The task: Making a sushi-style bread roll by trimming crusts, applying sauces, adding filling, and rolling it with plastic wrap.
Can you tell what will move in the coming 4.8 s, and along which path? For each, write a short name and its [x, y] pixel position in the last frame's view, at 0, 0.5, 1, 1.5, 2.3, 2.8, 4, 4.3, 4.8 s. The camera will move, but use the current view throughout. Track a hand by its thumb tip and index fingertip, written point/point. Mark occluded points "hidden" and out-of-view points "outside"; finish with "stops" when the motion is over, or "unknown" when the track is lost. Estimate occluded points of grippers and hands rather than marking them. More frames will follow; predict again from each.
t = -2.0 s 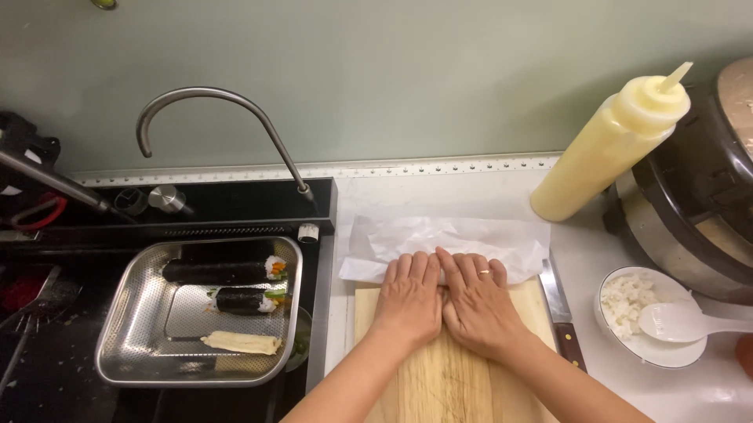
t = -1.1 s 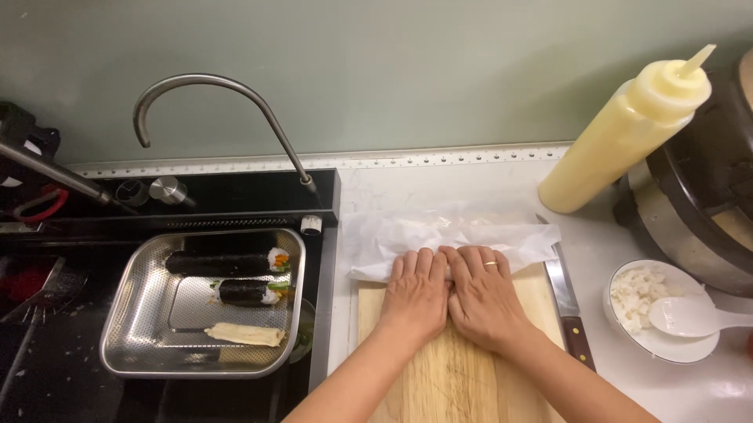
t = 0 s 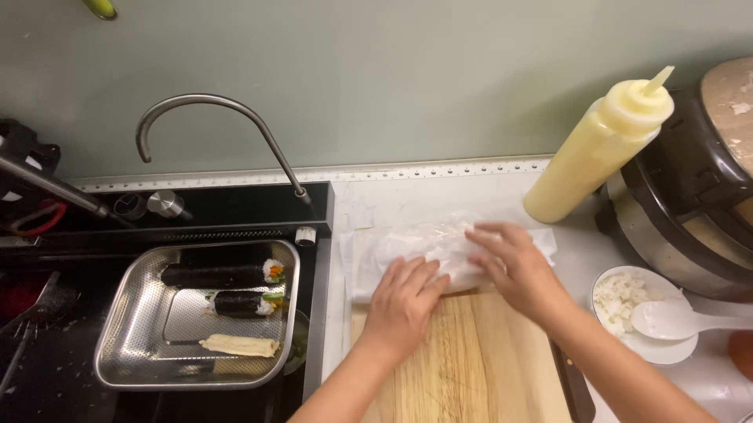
translucent white plastic wrap: [447, 249] [458, 287] [467, 357] [475, 353] [475, 353] [475, 353] [446, 321] [446, 297] [456, 289]
rolled white bread slice: hidden hidden [481, 312] [472, 306] [471, 306] [470, 317] [463, 333] hidden hidden
left hand: [428, 293]/[443, 276] [447, 267]/[424, 226] [477, 340]/[464, 288] [466, 315]/[464, 299] [459, 330]/[467, 294] [462, 341]/[465, 306] [455, 313]/[454, 302] [418, 285]/[445, 268] [435, 284]/[464, 267]
right hand: [470, 262]/[465, 235] [491, 272]/[496, 266] outside/[544, 418] [494, 324]/[487, 295] [494, 315]/[476, 289] [485, 336]/[474, 303] [499, 387]/[503, 382] [457, 270]/[462, 274] [445, 365]/[444, 319]

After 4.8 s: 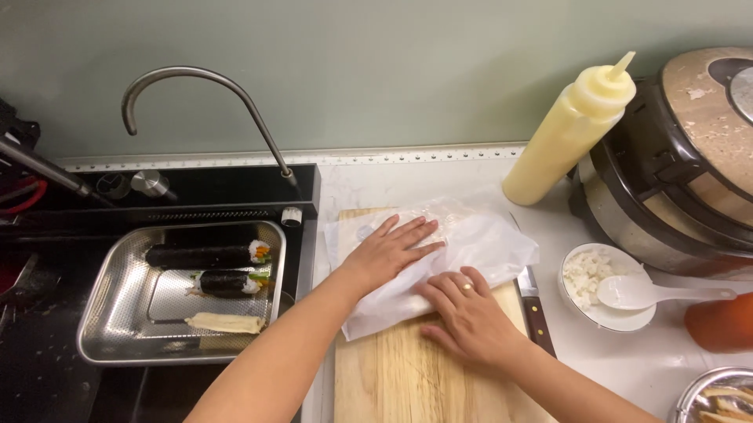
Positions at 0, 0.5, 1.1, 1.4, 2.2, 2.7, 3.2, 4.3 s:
translucent white plastic wrap: [435, 263] [437, 268] [427, 264] [422, 261] [427, 253] [428, 244] stops
left hand: [416, 260]/[443, 243] [417, 269]/[440, 252] [403, 246]/[411, 210] [451, 350]/[430, 299] [427, 299]/[426, 281] [414, 291]/[414, 270] [409, 296]/[409, 276] [436, 307]/[422, 260]
right hand: [422, 330]/[422, 288] [411, 333]/[419, 302] [430, 331]/[420, 288] [448, 327]/[433, 284] [445, 305]/[433, 271] [435, 291]/[433, 270] [446, 289]/[435, 264] [445, 305]/[434, 253]

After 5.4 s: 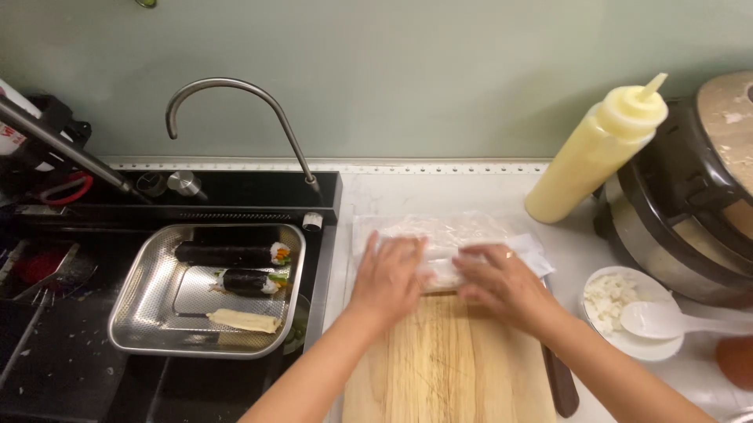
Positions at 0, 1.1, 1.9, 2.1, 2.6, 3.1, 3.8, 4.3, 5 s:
translucent white plastic wrap: [445, 249] [457, 314] [464, 313] [464, 313] [464, 313] [461, 312] [446, 274] stops
rolled white bread slice: hidden [458, 278] [452, 261] [453, 262] [458, 286] [469, 296] hidden hidden hidden
left hand: [431, 274]/[426, 238] [453, 292]/[451, 272] [434, 282]/[434, 254] [434, 277]/[439, 249] [447, 306]/[454, 279] [470, 316]/[466, 291] [427, 265]/[438, 255] [433, 266]/[453, 247] [449, 346]/[453, 301]
right hand: [463, 294]/[455, 260] [494, 336]/[488, 326] [480, 276]/[469, 232] [482, 275]/[470, 236] [479, 286]/[475, 259] [497, 398]/[492, 370] [456, 278]/[450, 255] [447, 319]/[447, 288] [484, 333]/[461, 307]

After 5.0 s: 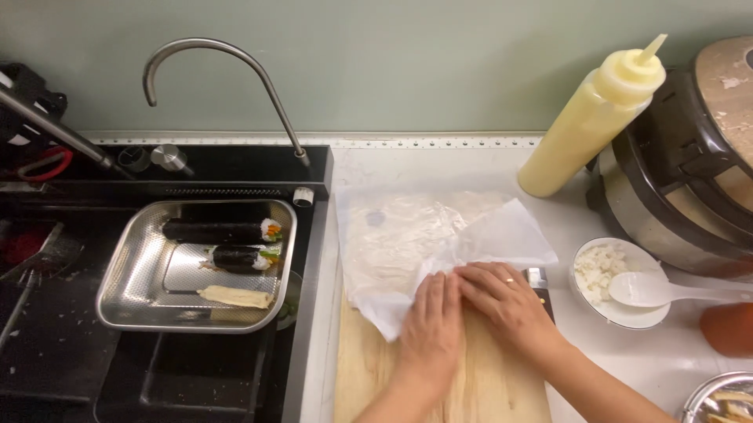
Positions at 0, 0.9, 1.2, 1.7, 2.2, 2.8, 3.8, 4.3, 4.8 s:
translucent white plastic wrap: [438, 249] [440, 241] [444, 238] [442, 238] [435, 231] [439, 230] [444, 232] [437, 239] [451, 259]
left hand: [445, 321]/[448, 276] [430, 302]/[440, 277] [438, 293]/[449, 270] [444, 289]/[455, 258] [432, 273]/[437, 249] [429, 282]/[426, 251] [425, 283]/[412, 254] [403, 255]/[404, 250] [456, 303]/[451, 264]
right hand: [479, 307]/[456, 282] [478, 288]/[469, 273] [474, 301]/[465, 266] [477, 281]/[458, 262] [466, 270]/[451, 247] [466, 267]/[459, 246] [481, 262]/[488, 256] [476, 246]/[479, 246] [509, 350]/[506, 345]

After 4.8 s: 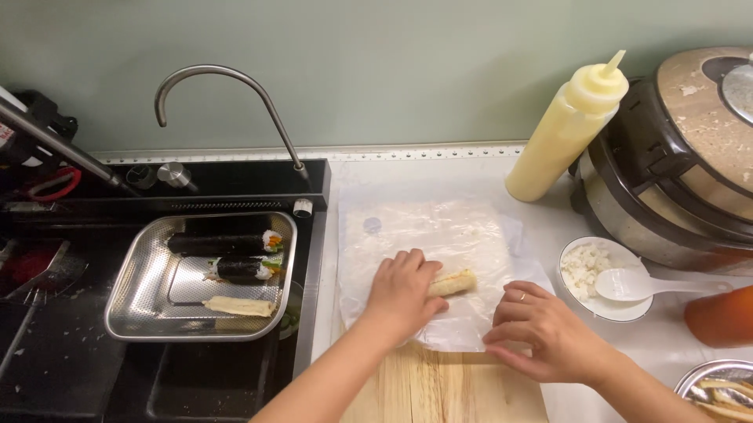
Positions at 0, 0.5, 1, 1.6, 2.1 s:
rolled white bread slice: [446, 284] [414, 250] [273, 282] [216, 312] [213, 314]
left hand: [444, 306]/[438, 269] [412, 251]/[424, 241] [250, 282]/[264, 270] [204, 317]/[202, 303] [203, 319]/[198, 306]
right hand: [493, 348]/[491, 344] [458, 287]/[453, 265] [296, 307]/[296, 285] [227, 325]/[223, 302] [231, 315]/[237, 305]

